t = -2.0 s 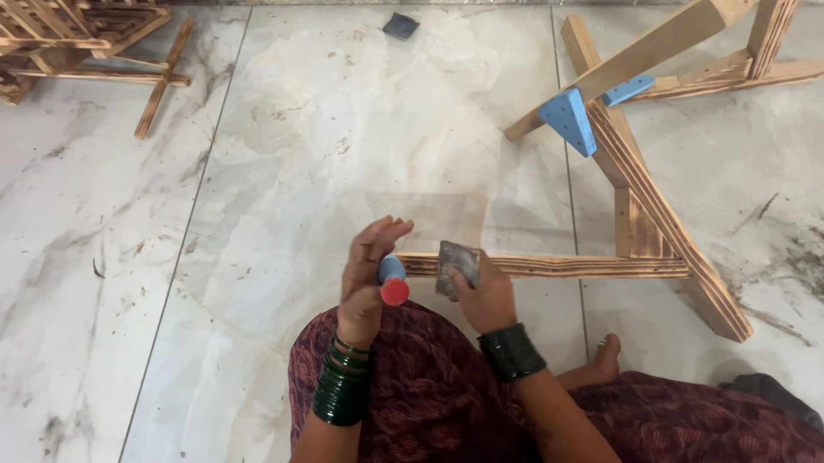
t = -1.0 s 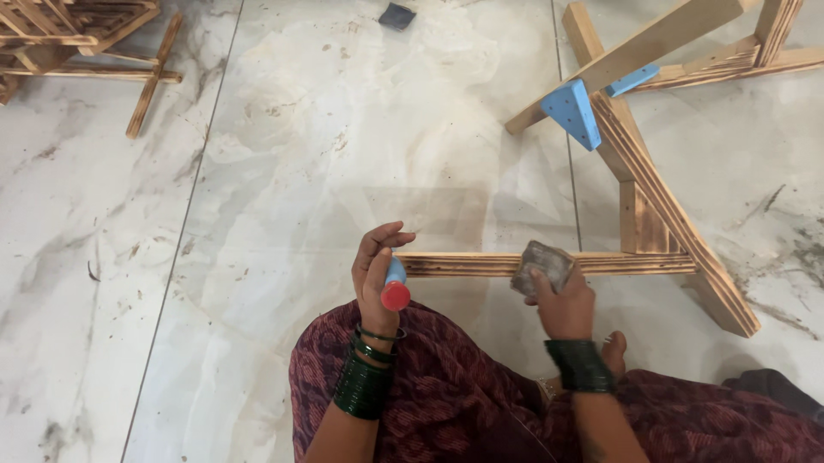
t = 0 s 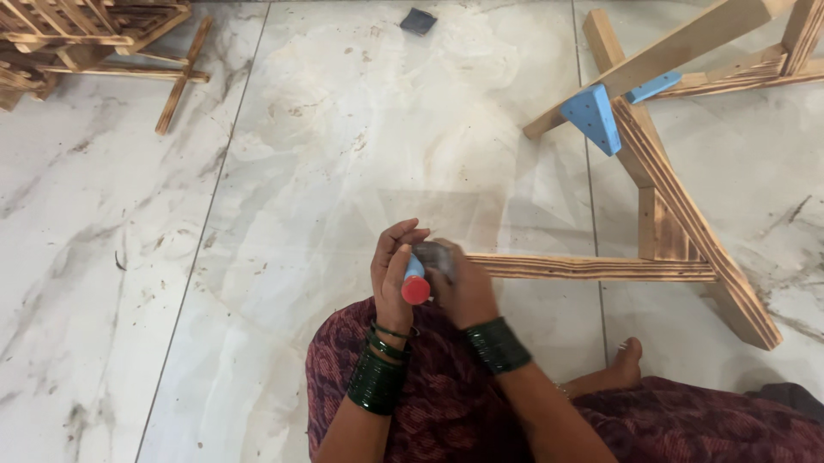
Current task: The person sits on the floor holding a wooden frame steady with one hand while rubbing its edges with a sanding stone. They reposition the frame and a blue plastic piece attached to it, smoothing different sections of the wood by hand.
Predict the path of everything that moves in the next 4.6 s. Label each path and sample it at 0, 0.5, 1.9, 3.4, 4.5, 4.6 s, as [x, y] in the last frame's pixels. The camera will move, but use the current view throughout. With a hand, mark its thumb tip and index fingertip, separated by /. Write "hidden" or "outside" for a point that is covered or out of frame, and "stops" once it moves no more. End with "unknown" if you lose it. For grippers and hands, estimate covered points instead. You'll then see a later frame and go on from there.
gray sanding pad: [435, 260] [501, 264] [444, 253] [509, 275] [648, 191] [621, 160]
left hand: [406, 248]/[414, 222] [408, 250]/[417, 224] [410, 252]/[410, 219] [397, 251]/[409, 229] [388, 253]/[410, 239] [385, 252]/[408, 239]
right hand: [431, 270]/[439, 239] [489, 265]/[507, 249] [468, 254]/[439, 241] [509, 274]/[518, 253] [646, 203]/[656, 185] [625, 173]/[634, 144]

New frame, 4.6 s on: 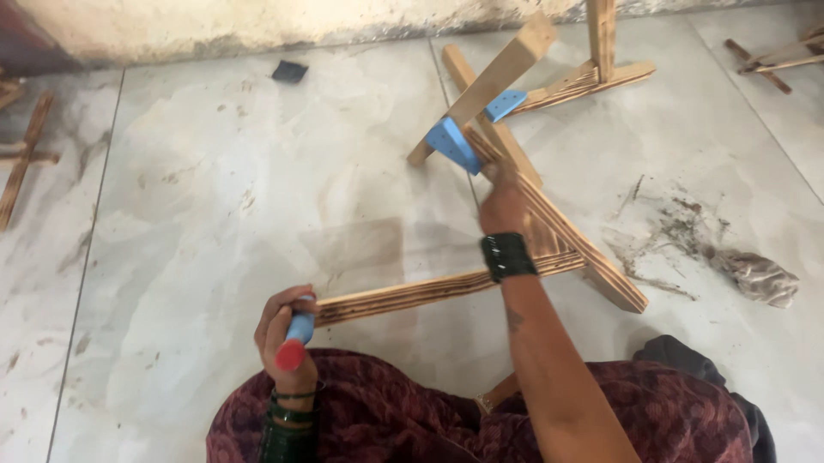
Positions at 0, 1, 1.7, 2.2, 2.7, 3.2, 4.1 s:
gray sanding pad: [493, 172] [513, 187] [549, 226] [514, 176] [550, 215] [494, 181] [468, 149]
right hand: [499, 182]/[500, 156] [510, 202]/[510, 175] [548, 228]/[552, 212] [519, 188]/[510, 164] [542, 216]/[550, 203] [493, 197]/[501, 157] [461, 155]/[467, 125]

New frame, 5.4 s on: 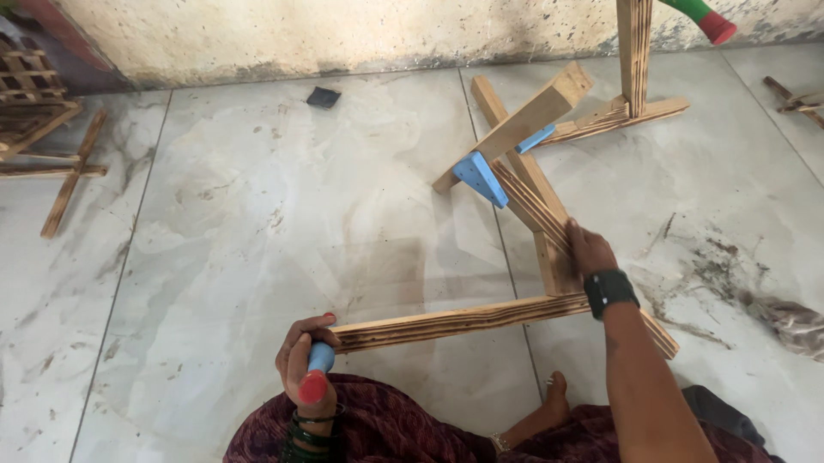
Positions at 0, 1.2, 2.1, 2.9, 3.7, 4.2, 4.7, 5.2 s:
gray sanding pad: [573, 234] [580, 251] [546, 226] [562, 297] [511, 308] [464, 322] [423, 322] [510, 307]
left hand: [299, 338]/[329, 321] [300, 333]/[327, 320] [296, 332]/[321, 318] [297, 335]/[321, 320] [305, 329]/[326, 314] [311, 323]/[332, 310] stops
right hand: [571, 221]/[567, 235] [578, 244]/[584, 237] [544, 223]/[546, 213] [552, 298]/[557, 281] [505, 325]/[509, 301] [459, 341]/[458, 311] [411, 347]/[415, 315] [488, 315]/[508, 285]

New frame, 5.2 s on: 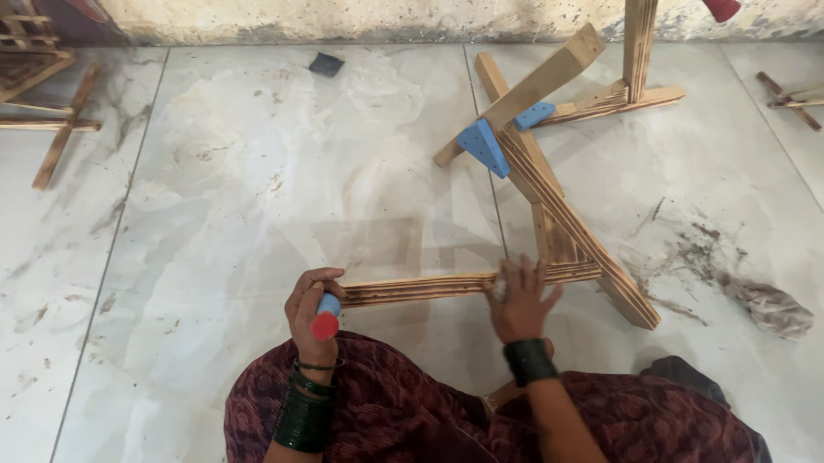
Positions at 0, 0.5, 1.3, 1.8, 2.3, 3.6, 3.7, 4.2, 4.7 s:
gray sanding pad: [503, 282] [486, 276] [566, 51] [570, 49] [557, 56] [570, 20] [570, 20] [584, 13] [583, 18]
left hand: [317, 284]/[339, 273] [323, 280]/[345, 271] [333, 283]/[355, 275] [341, 281]/[362, 277] [339, 280]/[359, 278] [343, 280]/[361, 279] [343, 277]/[362, 277] stops
right hand: [481, 288]/[502, 260] [483, 278]/[481, 256] [552, 46]/[575, 9] [544, 62]/[579, 25] [532, 64]/[567, 24] [553, 25]/[572, 30] [555, 28]/[573, 23] [568, 22]/[584, 14] [569, 31]/[588, 19]

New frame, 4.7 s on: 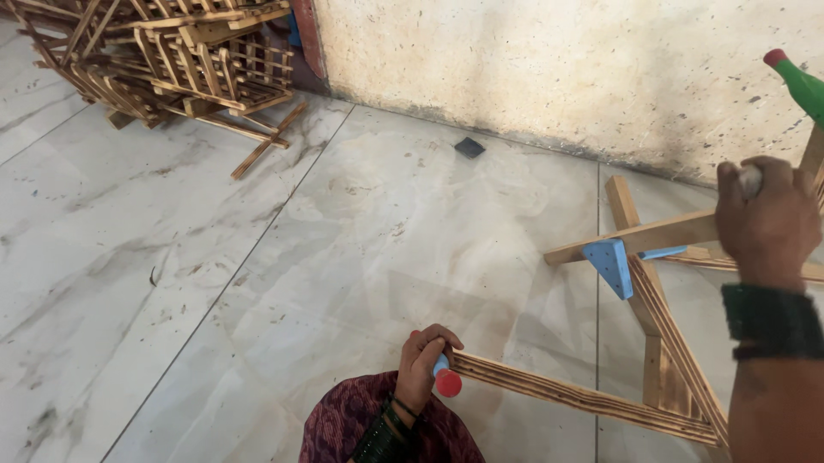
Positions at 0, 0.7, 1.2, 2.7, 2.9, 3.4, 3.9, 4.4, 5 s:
gray sanding pad: [748, 181] [714, 208] [716, 214] [767, 230] [762, 231] [749, 231] [762, 222] [765, 221] outside
left hand: [440, 340]/[458, 347] [441, 341]/[456, 349] [440, 345]/[455, 353] [448, 359]/[461, 370] [449, 361]/[462, 372] [449, 360]/[463, 373] [449, 357]/[464, 370] [450, 355]/[465, 369] [441, 355]/[455, 362]
right hand: [730, 189]/[753, 184] [697, 211]/[728, 201] [694, 217]/[729, 200] [771, 252]/[762, 204] [775, 262]/[773, 208] [771, 259]/[775, 200] [764, 262]/[777, 203] [764, 259]/[779, 197] [810, 218]/[820, 174]

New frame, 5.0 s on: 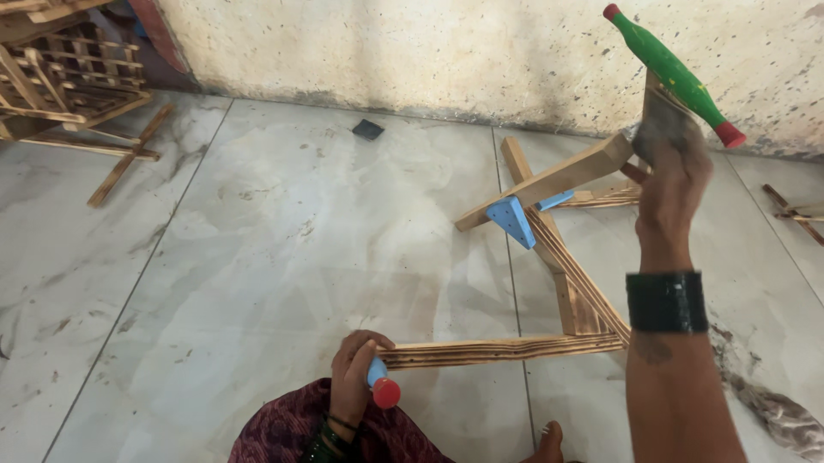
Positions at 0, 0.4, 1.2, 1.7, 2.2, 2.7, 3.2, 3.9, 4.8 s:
wooden walker frame with blue handle: [541, 347] [531, 350] [516, 351] [521, 346] [589, 319] [592, 303] [600, 324] [506, 315] [525, 301]
gray sanding pad: [662, 126] [658, 151] [607, 330] [624, 337] [770, 310] [782, 279] [762, 330] [577, 341] [575, 326]
left hand: [369, 343]/[385, 346] [359, 346]/[376, 331] [336, 373]/[342, 347] [338, 357]/[327, 325] [342, 322]/[317, 286] [338, 307]/[339, 293] [372, 309]/[354, 270] [349, 225]/[314, 187] [450, 165]/[424, 155]
right hand: [651, 146]/[652, 107] [666, 158]/[653, 143] [607, 339]/[611, 313] [608, 353]/[624, 328] [748, 341]/[778, 300] [760, 313]/[794, 277] [739, 352]/[764, 322] [564, 357]/[569, 333] [574, 327]/[572, 314]

